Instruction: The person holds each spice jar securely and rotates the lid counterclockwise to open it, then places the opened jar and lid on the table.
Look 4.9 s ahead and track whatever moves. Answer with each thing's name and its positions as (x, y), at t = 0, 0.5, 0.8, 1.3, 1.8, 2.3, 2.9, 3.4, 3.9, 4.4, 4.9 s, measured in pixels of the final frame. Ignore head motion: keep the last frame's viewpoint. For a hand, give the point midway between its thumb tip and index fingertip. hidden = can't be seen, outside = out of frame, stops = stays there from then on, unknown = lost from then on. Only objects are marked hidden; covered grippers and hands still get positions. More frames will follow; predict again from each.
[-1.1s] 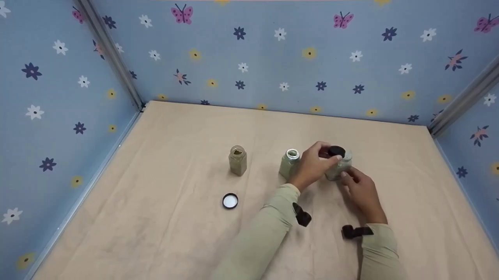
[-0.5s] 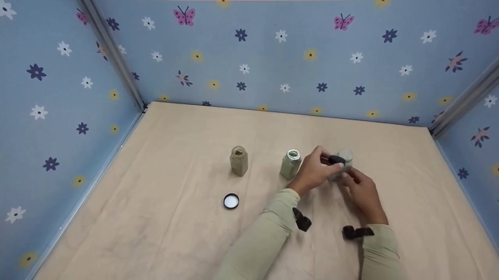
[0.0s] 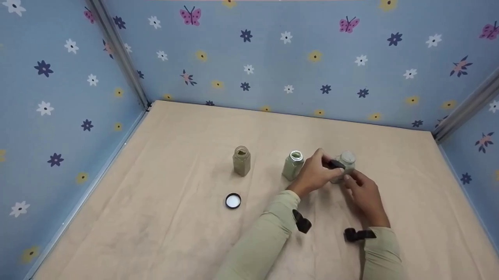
black jar lid with white liner: (337, 164) (338, 167) (336, 166) (334, 167) (335, 170) (334, 172) (333, 177) (333, 184) (336, 198) (338, 204) (339, 206)
left hand: (332, 162) (334, 165) (336, 164) (336, 164) (337, 167) (335, 170) (334, 174) (335, 182) (334, 195) (333, 202) (334, 205)

